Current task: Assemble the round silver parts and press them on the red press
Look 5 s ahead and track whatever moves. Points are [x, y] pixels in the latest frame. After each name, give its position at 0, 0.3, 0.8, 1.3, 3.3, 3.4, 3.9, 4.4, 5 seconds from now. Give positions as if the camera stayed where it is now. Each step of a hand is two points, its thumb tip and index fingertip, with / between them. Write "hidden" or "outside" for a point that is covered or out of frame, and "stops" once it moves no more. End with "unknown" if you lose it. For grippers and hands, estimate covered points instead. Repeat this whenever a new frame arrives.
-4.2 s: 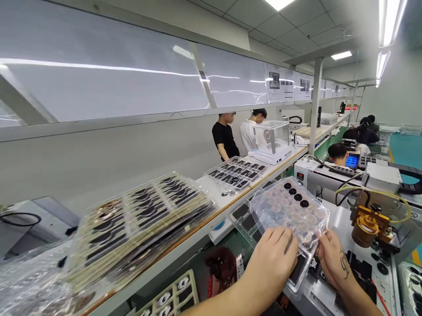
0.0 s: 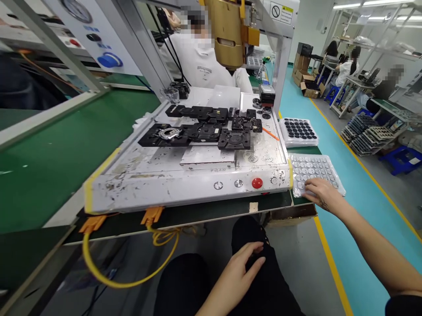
clear plastic sheet of round discs: hidden hidden hidden hidden hidden outside [382, 187] [389, 223] [407, 300]
left hand: [159, 260]/[162, 249] [169, 262]/[172, 251] [173, 264]/[177, 253] [182, 260]/[186, 250] [199, 184]/[199, 191] [202, 182]/[201, 190] [209, 184]/[207, 181] [209, 194]/[211, 193] [188, 220]/[189, 227]

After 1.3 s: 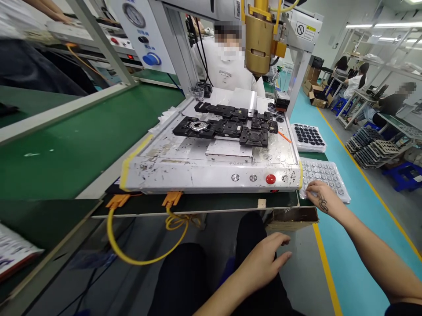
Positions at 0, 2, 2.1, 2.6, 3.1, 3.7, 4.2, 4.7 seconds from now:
clear plastic sheet of round discs: hidden hidden outside [387, 203] [393, 235] [408, 306] outside [241, 246]
left hand: [186, 257]/[190, 248] [205, 187]/[205, 194] [209, 185]/[207, 192] [215, 188]/[212, 185] [215, 197]/[216, 196] [193, 219]/[193, 227] [144, 235]/[163, 240] [101, 212]/[128, 216]

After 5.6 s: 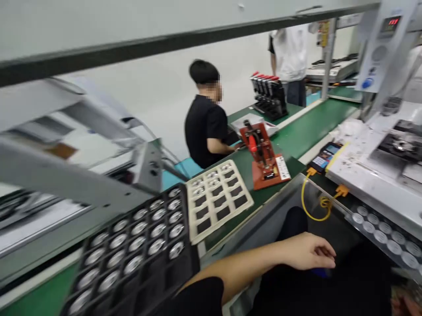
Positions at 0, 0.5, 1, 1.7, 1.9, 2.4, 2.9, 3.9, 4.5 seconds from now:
round silver watch case: [404, 145] [404, 145] [404, 145] [404, 145] hidden hidden hidden hidden outside
round silver watch case: [215, 183] [209, 163] [284, 196] hidden hidden hidden hidden outside outside
left hand: [232, 274]/[229, 262] [108, 185]/[104, 185] [155, 190]/[158, 194] [291, 194]/[315, 187] [289, 153]/[295, 142] [295, 135]/[296, 124] [264, 146]/[266, 132] [283, 240]/[269, 213] [250, 236]/[253, 230]

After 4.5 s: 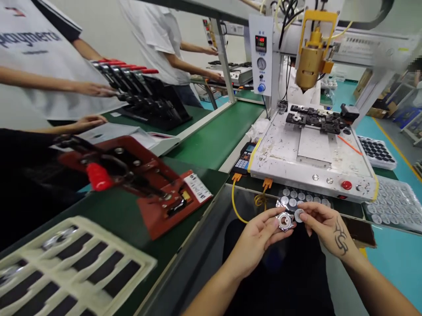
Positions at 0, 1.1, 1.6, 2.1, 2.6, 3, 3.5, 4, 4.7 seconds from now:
round silver watch case: [284, 221] [258, 216] [262, 217] [263, 216] [264, 217] [268, 215] [259, 208] [233, 189] [182, 147]
round silver case-back disc: [299, 215] [282, 216] [279, 216] [268, 218] [268, 218] [271, 214] [261, 206] [234, 188] [183, 147]
left hand: [178, 222]/[182, 214] [172, 228]/[179, 218] [176, 229]/[181, 219] [180, 231]/[185, 219] [182, 232]/[188, 221] [180, 235]/[183, 217] [174, 230]/[173, 231] [126, 224]/[128, 220] outside
right hand: [195, 218]/[192, 213] [198, 224]/[202, 234] [195, 224]/[198, 235] [187, 228]/[191, 238] [188, 229]/[192, 237] [185, 232]/[183, 226] [173, 230]/[174, 226] [162, 234]/[150, 220] [97, 206]/[92, 199]

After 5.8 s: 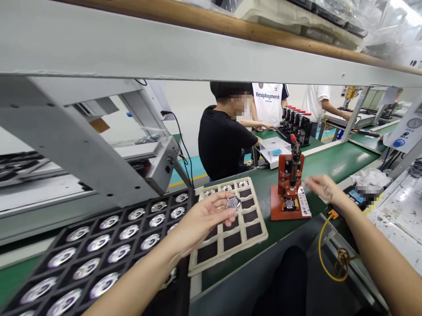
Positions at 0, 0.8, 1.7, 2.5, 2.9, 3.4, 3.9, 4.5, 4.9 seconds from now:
round silver watch case with back fitted: [233, 205] [289, 232] outside outside outside outside outside outside outside
red-handled press lever: [293, 139] [318, 182] [340, 211] stops
left hand: [137, 209]/[134, 200] [177, 234]/[171, 216] [253, 261]/[237, 255] [274, 279]/[251, 275] [264, 279]/[250, 279] [270, 283]/[254, 282] [273, 286]/[255, 283] [275, 289]/[258, 287] [274, 291]/[260, 289]
right hand: [196, 181]/[198, 188] [198, 211]/[194, 193] [248, 262]/[241, 250] [269, 278]/[257, 273] [271, 279]/[259, 278] [273, 280]/[262, 282] [278, 284]/[262, 283] [278, 284]/[265, 281] [281, 283]/[269, 281]

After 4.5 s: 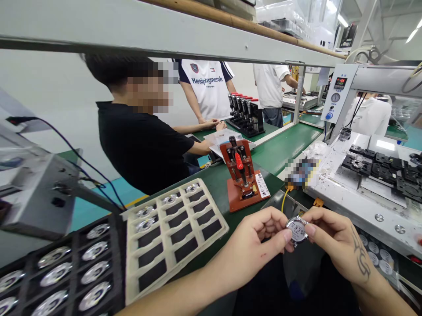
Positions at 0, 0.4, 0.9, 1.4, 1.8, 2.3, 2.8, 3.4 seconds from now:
round silver watch case with back fitted: [297, 230] [297, 230] [300, 229] [303, 230] [305, 229] [310, 229] [309, 218] [313, 227]
left hand: [193, 234]/[187, 238] [194, 235]/[188, 239] [195, 237]/[189, 239] [197, 235]/[189, 236] [198, 230]/[188, 233] [203, 230]/[196, 227] [198, 222]/[191, 220] [197, 221]/[191, 222]
right hand: [198, 229]/[193, 231] [200, 227]/[195, 229] [200, 225]/[195, 229] [202, 225]/[194, 229] [201, 222]/[194, 227] [200, 219]/[195, 222] [197, 231]/[194, 236] [196, 240]/[191, 239]

